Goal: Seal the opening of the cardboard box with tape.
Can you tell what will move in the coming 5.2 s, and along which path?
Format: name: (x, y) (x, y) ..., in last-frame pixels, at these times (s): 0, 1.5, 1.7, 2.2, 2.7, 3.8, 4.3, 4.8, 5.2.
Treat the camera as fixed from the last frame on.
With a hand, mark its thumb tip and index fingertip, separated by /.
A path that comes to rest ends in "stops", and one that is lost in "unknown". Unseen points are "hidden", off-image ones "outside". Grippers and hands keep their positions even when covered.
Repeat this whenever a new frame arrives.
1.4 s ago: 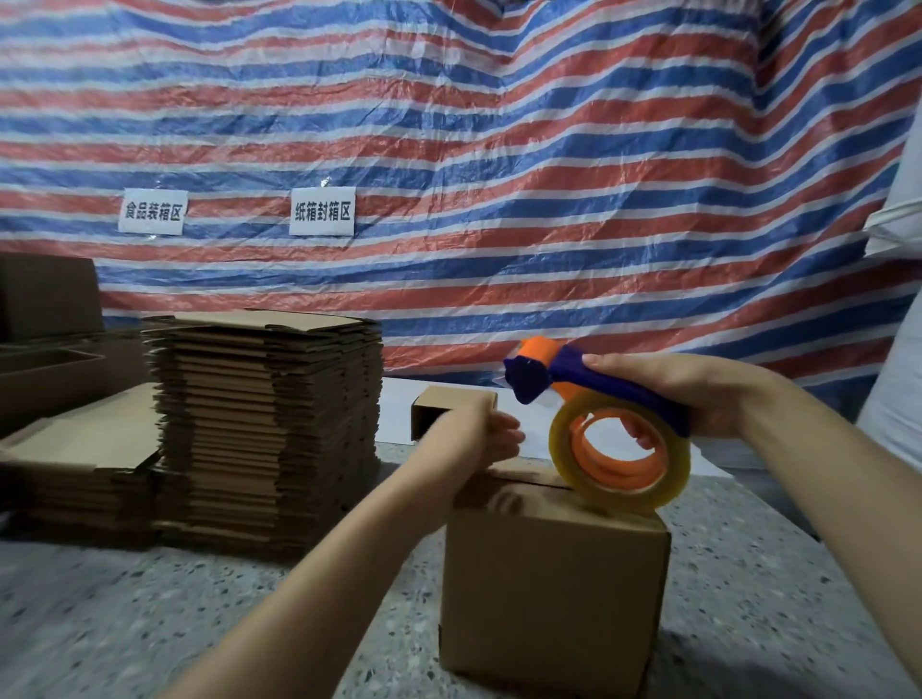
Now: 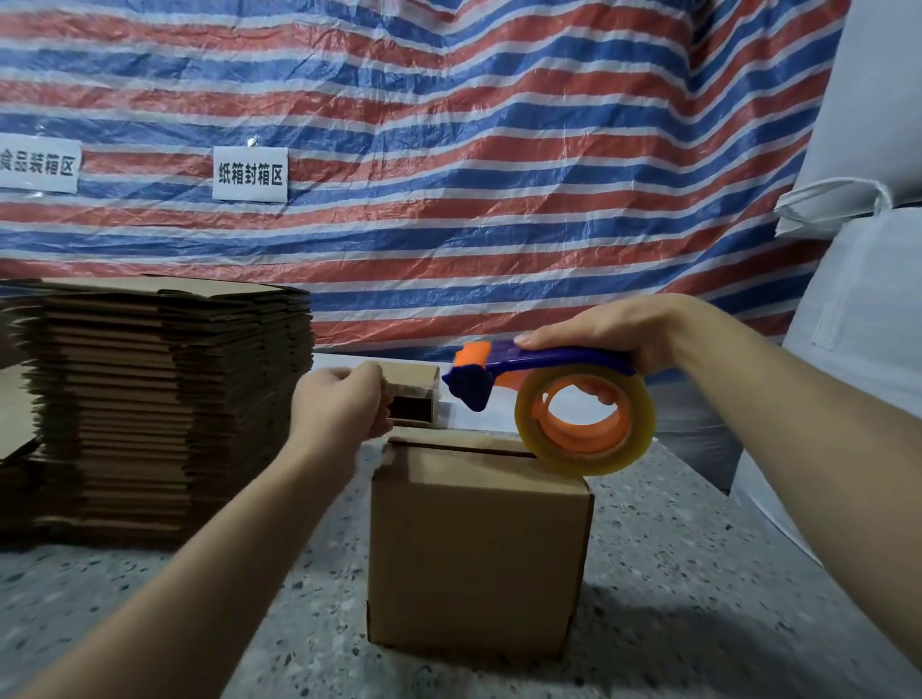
blue and orange tape dispenser: (562, 399) (549, 401) (546, 398) (552, 400) (641, 445) (702, 453) (662, 525) (635, 570) (656, 568)
left hand: (370, 382)/(386, 391) (367, 455)/(376, 467) (409, 440)/(393, 411) (415, 451)/(404, 421) (435, 443)/(414, 446) (597, 502)/(576, 440) (598, 501)/(580, 444) stops
right hand: (513, 344)/(531, 371) (474, 360)/(503, 379) (471, 357)/(500, 377) (484, 358)/(522, 380) (577, 405)/(615, 431) (659, 411)/(688, 439) (624, 519)/(661, 494) (615, 486)/(646, 532) (572, 462)/(555, 493)

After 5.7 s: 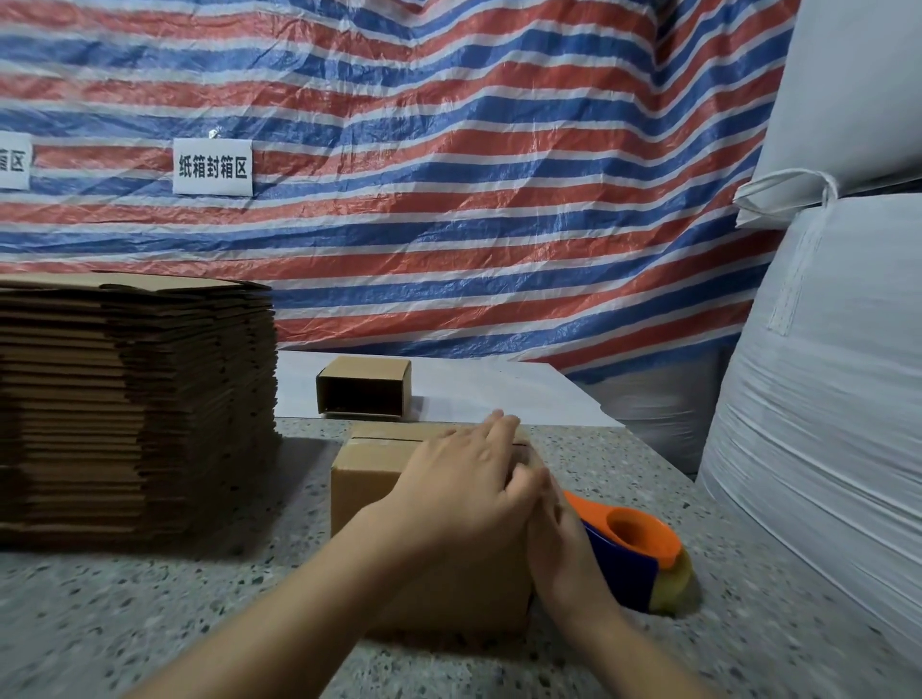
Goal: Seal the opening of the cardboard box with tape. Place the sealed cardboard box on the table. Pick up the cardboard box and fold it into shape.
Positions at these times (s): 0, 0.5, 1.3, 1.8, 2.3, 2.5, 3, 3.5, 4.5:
small brown cardboard box: (432, 530) (431, 530) (431, 429) (446, 370) (443, 383) (443, 381) (441, 377) (431, 365) (431, 365)
small brown cardboard box: (115, 281) (115, 281) (115, 281) (115, 281) (115, 281) (115, 281) (115, 281) (115, 281) (176, 275)
left hand: (531, 455)/(519, 421) (338, 465)/(347, 430) (382, 420)/(383, 431) (412, 352)/(403, 359) (418, 367)/(405, 380) (401, 370)/(397, 373) (395, 371)/(390, 361) (342, 283)/(335, 286) (227, 216)/(214, 226)
right hand: (522, 461)/(496, 441) (525, 477)/(507, 524) (482, 427)/(483, 439) (483, 360)/(488, 369) (473, 371)/(491, 378) (467, 375)/(492, 377) (466, 369)/(490, 374) (435, 309)/(450, 325) (394, 287)/(415, 301)

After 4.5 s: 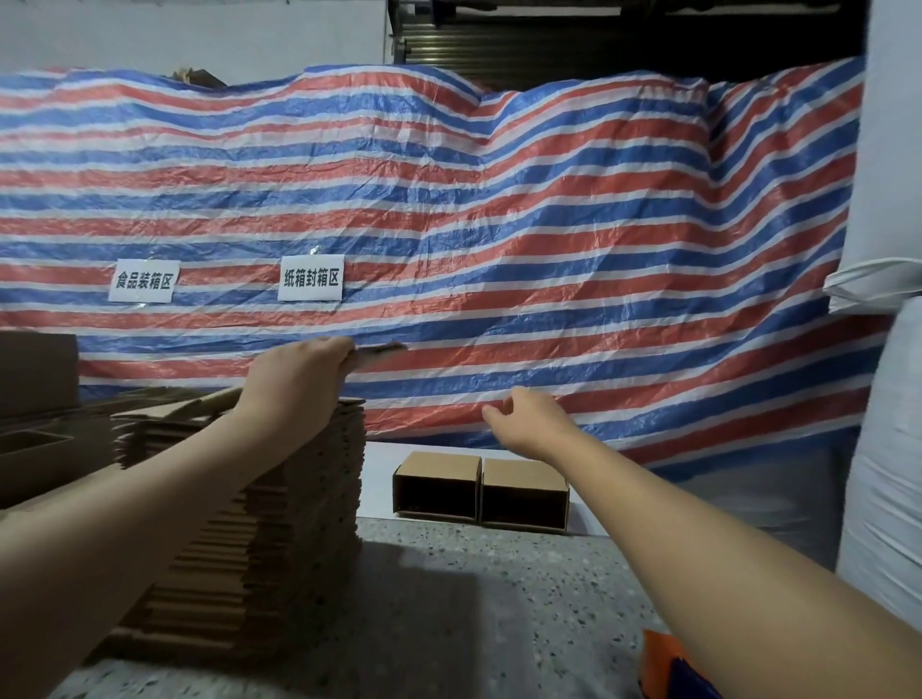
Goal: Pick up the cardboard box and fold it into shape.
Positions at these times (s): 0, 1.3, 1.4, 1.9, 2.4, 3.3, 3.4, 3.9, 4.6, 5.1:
small brown cardboard box: (281, 378) (527, 601) (526, 620) (526, 628) (532, 632) (532, 641) (534, 640) (534, 639) (531, 640) (533, 656)
left hand: (351, 353)/(339, 360) (451, 477)/(444, 491) (447, 498)/(441, 513) (459, 488)/(420, 513) (462, 502)/(492, 530) (474, 521)/(494, 537) (470, 538)/(467, 519) (469, 534)/(481, 521) (426, 518)/(484, 535) (476, 553)/(465, 524)
right hand: (485, 403)/(504, 415) (621, 489)/(605, 512) (620, 508)/(602, 530) (613, 511)/(575, 525) (624, 514)/(584, 516) (644, 533)/(582, 548) (645, 534)/(585, 548) (642, 529)/(580, 540) (605, 553)/(601, 535) (606, 569)/(606, 545)

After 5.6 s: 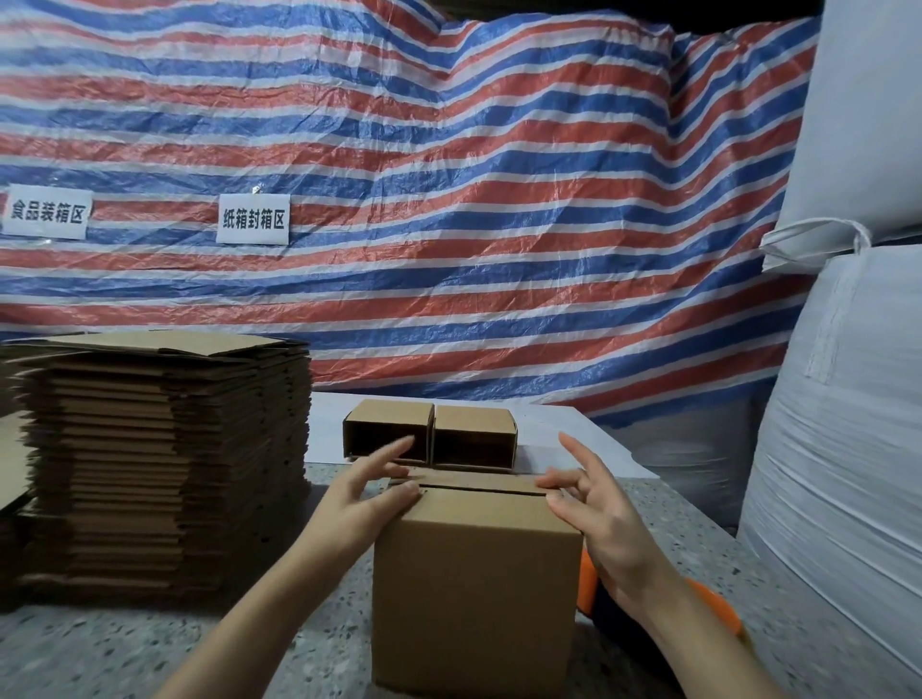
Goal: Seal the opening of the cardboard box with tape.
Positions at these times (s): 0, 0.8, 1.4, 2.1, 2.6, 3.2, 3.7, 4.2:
blue and orange tape dispenser: (663, 617) (663, 617) (632, 619) (496, 472) (472, 469) (524, 467) (488, 460) (445, 459)
left hand: (419, 480)/(417, 433) (519, 525)/(510, 473) (520, 528)/(514, 478) (428, 405)/(470, 453) (442, 404)/(455, 435) (410, 434)/(422, 435) (399, 433)/(406, 457) (383, 450)/(389, 465)
right hand: (539, 491)/(556, 433) (548, 485)/(535, 479) (606, 604)/(642, 613) (506, 373)/(518, 403) (494, 379)/(509, 409) (526, 393)/(549, 416) (501, 403)/(531, 419) (475, 411)/(511, 427)

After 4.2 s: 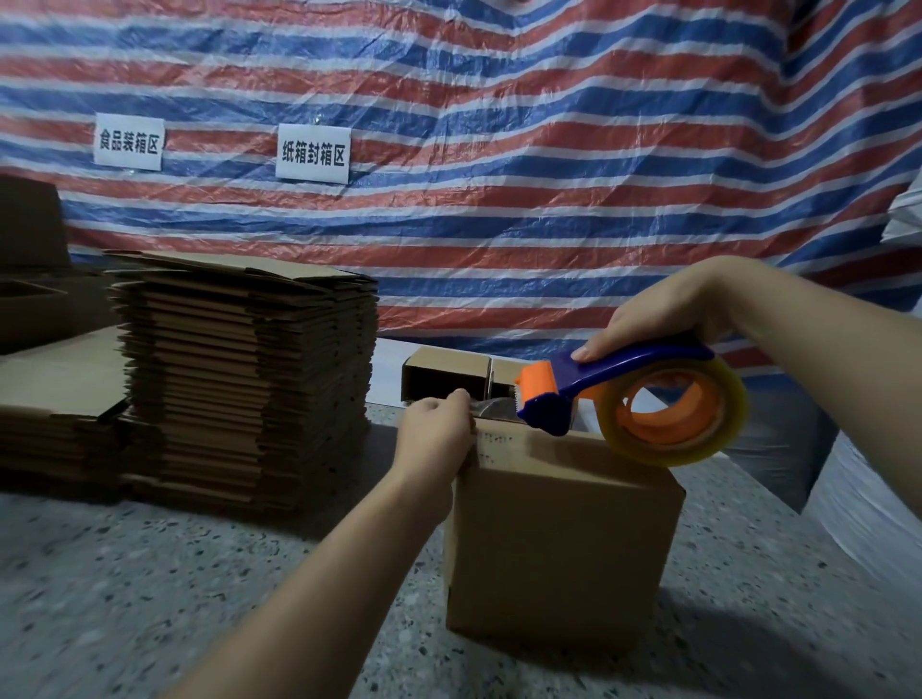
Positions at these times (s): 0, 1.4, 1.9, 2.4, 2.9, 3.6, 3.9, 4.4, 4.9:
blue and orange tape dispenser: (645, 395) (628, 402) (642, 401) (711, 435) (735, 433) (782, 479) (861, 499) (729, 555) (745, 588)
small brown cardboard box: (559, 536) (560, 536) (564, 538) (555, 538) (553, 541) (532, 532) stops
left hand: (463, 393)/(469, 409) (445, 445)/(449, 469) (519, 439)/(477, 397) (507, 438)/(480, 403) (588, 482)/(531, 430) (682, 516)/(619, 424) (672, 516)/(616, 440) (675, 512)/(648, 438) (678, 513)/(647, 438)
right hand: (573, 360)/(604, 383) (549, 368)/(580, 390) (563, 361)/(607, 388) (634, 397)/(671, 421) (656, 393)/(690, 414) (697, 423)/(729, 454) (765, 443)/(794, 479) (674, 533)/(715, 528) (714, 438)/(673, 410)

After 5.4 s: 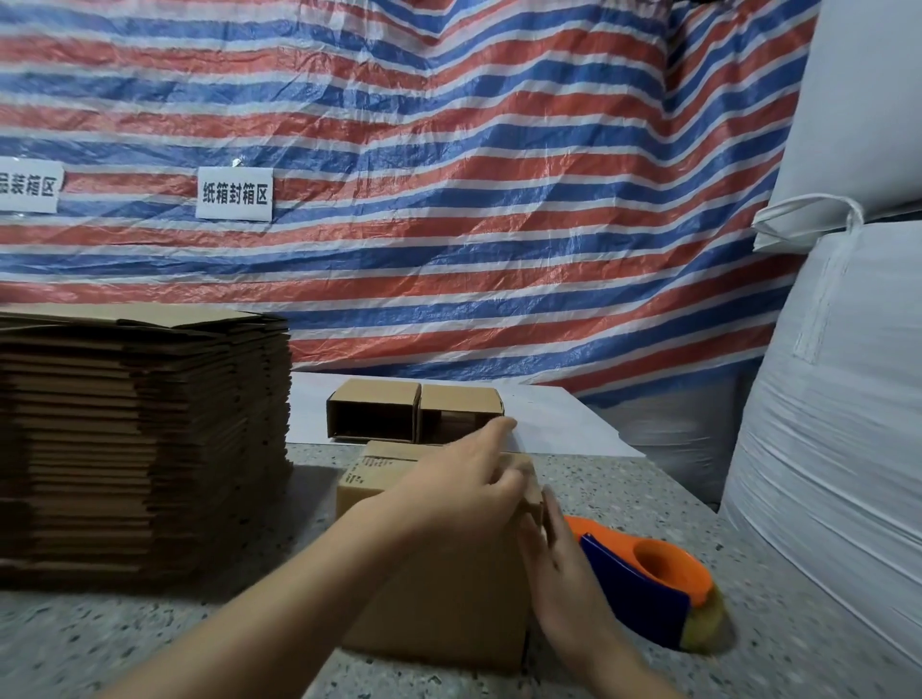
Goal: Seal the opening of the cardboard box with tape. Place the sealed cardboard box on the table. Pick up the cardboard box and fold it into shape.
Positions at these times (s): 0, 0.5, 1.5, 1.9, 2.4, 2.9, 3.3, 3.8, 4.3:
small brown cardboard box: (436, 558) (437, 554) (512, 423) (575, 381) (544, 418) (544, 406) (525, 403) stops
flattened brown cardboard box: (127, 314) (127, 314) (127, 314) (127, 314) (127, 314) (127, 314) (127, 314) (116, 321) (166, 254)
left hand: (516, 464)/(517, 416) (336, 484)/(365, 491) (452, 403)/(451, 396) (548, 376)/(534, 349) (508, 413)/(510, 402) (520, 391)/(507, 385) (454, 298)/(438, 313) (220, 351)/(192, 352) (186, 249)/(191, 249)
right hand: (519, 507)/(534, 462) (500, 519)/(513, 470) (564, 403)/(568, 413) (616, 364)/(614, 375) (580, 409)/(574, 421) (586, 377)/(588, 390) (537, 295)/(536, 319) (420, 276)/(432, 304) (434, 263)/(445, 291)

